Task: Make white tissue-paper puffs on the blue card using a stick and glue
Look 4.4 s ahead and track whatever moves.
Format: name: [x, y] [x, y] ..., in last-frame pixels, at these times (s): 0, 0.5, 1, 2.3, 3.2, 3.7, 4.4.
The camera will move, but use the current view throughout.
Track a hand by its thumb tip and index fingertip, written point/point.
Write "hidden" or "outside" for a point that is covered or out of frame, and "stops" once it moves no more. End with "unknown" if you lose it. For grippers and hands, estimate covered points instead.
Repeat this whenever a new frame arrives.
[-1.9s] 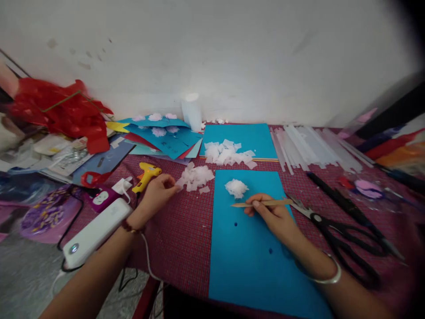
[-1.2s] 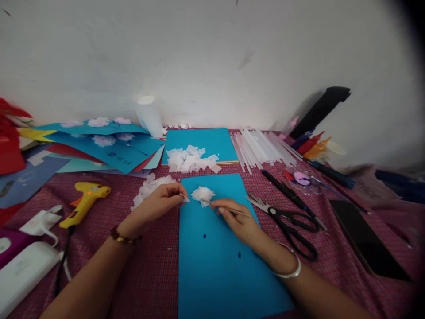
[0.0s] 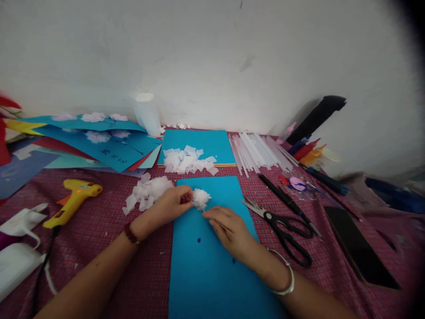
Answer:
wooden stick: [219, 223] [226, 224] [225, 218] [216, 223] [226, 211] [226, 217] [208, 236]
white tissue square: hidden hidden hidden [180, 192] [192, 205] [192, 203] hidden
left hand: [191, 202]/[191, 202] [186, 200]/[189, 200] [180, 200]/[182, 200] [181, 196]/[179, 198] [186, 205]/[193, 197] [186, 202]/[194, 192] [184, 201]/[192, 192]
right hand: [212, 221]/[202, 218] [219, 222]/[211, 224] [218, 215]/[215, 225] [210, 225]/[200, 221] [216, 209]/[208, 207] [215, 217]/[206, 218] [203, 232]/[197, 225]

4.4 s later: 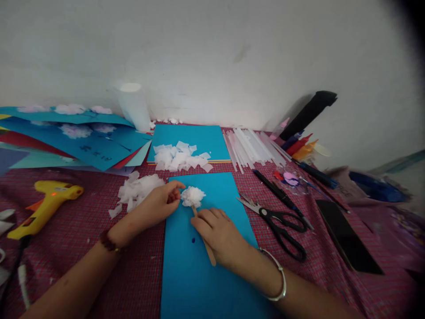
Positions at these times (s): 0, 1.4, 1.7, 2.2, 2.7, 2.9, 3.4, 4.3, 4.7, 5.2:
wooden stick: [204, 237] [227, 206] [224, 205] [224, 204] [230, 204] [229, 205] [224, 209] [229, 208] [219, 217] [242, 203]
white tissue square: hidden hidden hidden hidden hidden [117, 190] [156, 224] [193, 206] hidden hidden
left hand: [178, 200]/[186, 190] [186, 201]/[189, 190] [185, 198]/[189, 190] [182, 203]/[187, 190] [123, 188]/[121, 189] [115, 186]/[109, 189] [154, 223]/[159, 218] [185, 205]/[190, 198] [180, 193]/[183, 193] [179, 197]/[182, 200]
right hand: [198, 232]/[192, 225] [219, 203]/[213, 206] [215, 201]/[210, 205] [214, 201]/[209, 204] [220, 202]/[214, 205] [220, 203]/[214, 206] [215, 207]/[209, 210] [217, 207]/[210, 209] [210, 216]/[200, 216] [233, 200]/[224, 202]

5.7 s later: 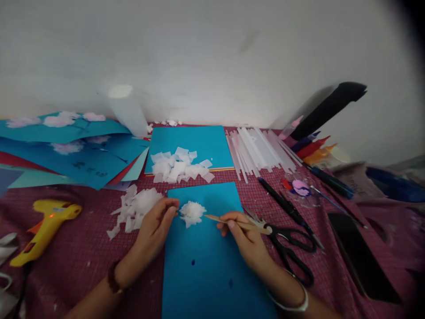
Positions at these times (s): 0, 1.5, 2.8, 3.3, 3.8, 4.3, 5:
wooden stick: [238, 224] [237, 226] [227, 222] [231, 218] [231, 224] [226, 227] [235, 232]
white tissue square: hidden [129, 193] [181, 224] [199, 230] [198, 225] hidden hidden
left hand: [174, 208]/[178, 204] [121, 192]/[128, 188] [182, 219]/[182, 221] [194, 228]/[193, 235] [194, 220]/[192, 226] [183, 208]/[184, 204] [111, 192]/[115, 189]
right hand: [229, 221]/[221, 224] [227, 222]/[221, 223] [217, 221]/[211, 225] [222, 215]/[218, 219] [220, 222]/[215, 228] [216, 227]/[208, 231] [225, 229]/[221, 235]

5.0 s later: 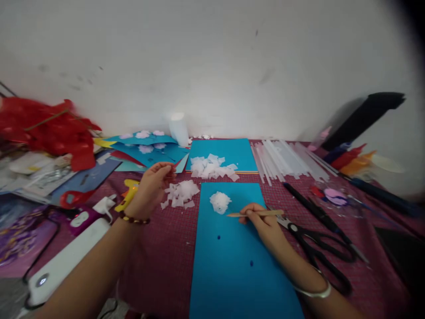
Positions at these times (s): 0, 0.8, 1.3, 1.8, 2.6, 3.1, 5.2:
wooden stick: [256, 214] [254, 215] [250, 214] [249, 208] [249, 215] [228, 217] hidden
blue card with white tissue puff: [236, 251] [236, 251] [236, 251] [236, 251] [236, 251] [236, 251] [211, 242]
white tissue square: hidden [168, 181] [210, 198] [214, 213] [219, 211] hidden hidden
left hand: [173, 168]/[173, 169] [167, 178]/[164, 182] [211, 197]/[208, 198] [210, 212]/[213, 213] [216, 210]/[216, 202] [213, 204]/[210, 202] [150, 268]/[163, 236]
right hand: [246, 210]/[243, 216] [244, 211]/[240, 216] [241, 210]/[237, 214] [237, 204]/[232, 204] [237, 212]/[231, 214] [229, 227]/[222, 224] [268, 247]/[253, 236]

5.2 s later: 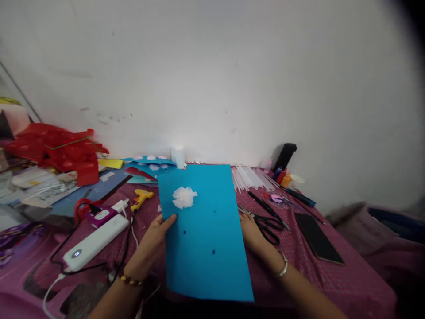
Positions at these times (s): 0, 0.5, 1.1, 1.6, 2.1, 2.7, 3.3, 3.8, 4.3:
blue card with white tissue puff: [203, 226] [200, 222] [202, 215] [207, 209] [214, 202] [214, 207] [217, 203] [215, 190] [215, 194]
black-handled scissors: [263, 223] [263, 223] [264, 222] [231, 204] [227, 196] [228, 201] [229, 210] [230, 219] [226, 219]
left hand: [177, 215]/[178, 209] [177, 207]/[174, 198] [191, 201]/[190, 198] [198, 196]/[199, 197] [209, 194]/[209, 197] [209, 195]/[209, 197] [196, 184]/[197, 184] [206, 196]/[204, 194] [210, 205]/[204, 198]
right hand: [237, 223]/[229, 218] [252, 223]/[243, 216] [272, 229]/[269, 220] [239, 217]/[233, 196] [233, 205]/[227, 187] [234, 210]/[227, 191] unknown

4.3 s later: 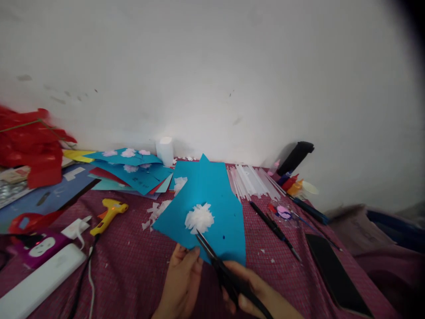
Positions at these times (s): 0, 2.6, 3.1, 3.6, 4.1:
blue card with white tissue puff: [209, 211] hidden [201, 218] [235, 202] [225, 216]
black-handled scissors: [226, 275] [220, 272] [246, 256] [298, 210] [316, 214]
right hand: [242, 305]/[219, 277] [231, 281]/[212, 282] [250, 278]/[235, 248] [298, 228]/[287, 195] [314, 229]/[298, 195]

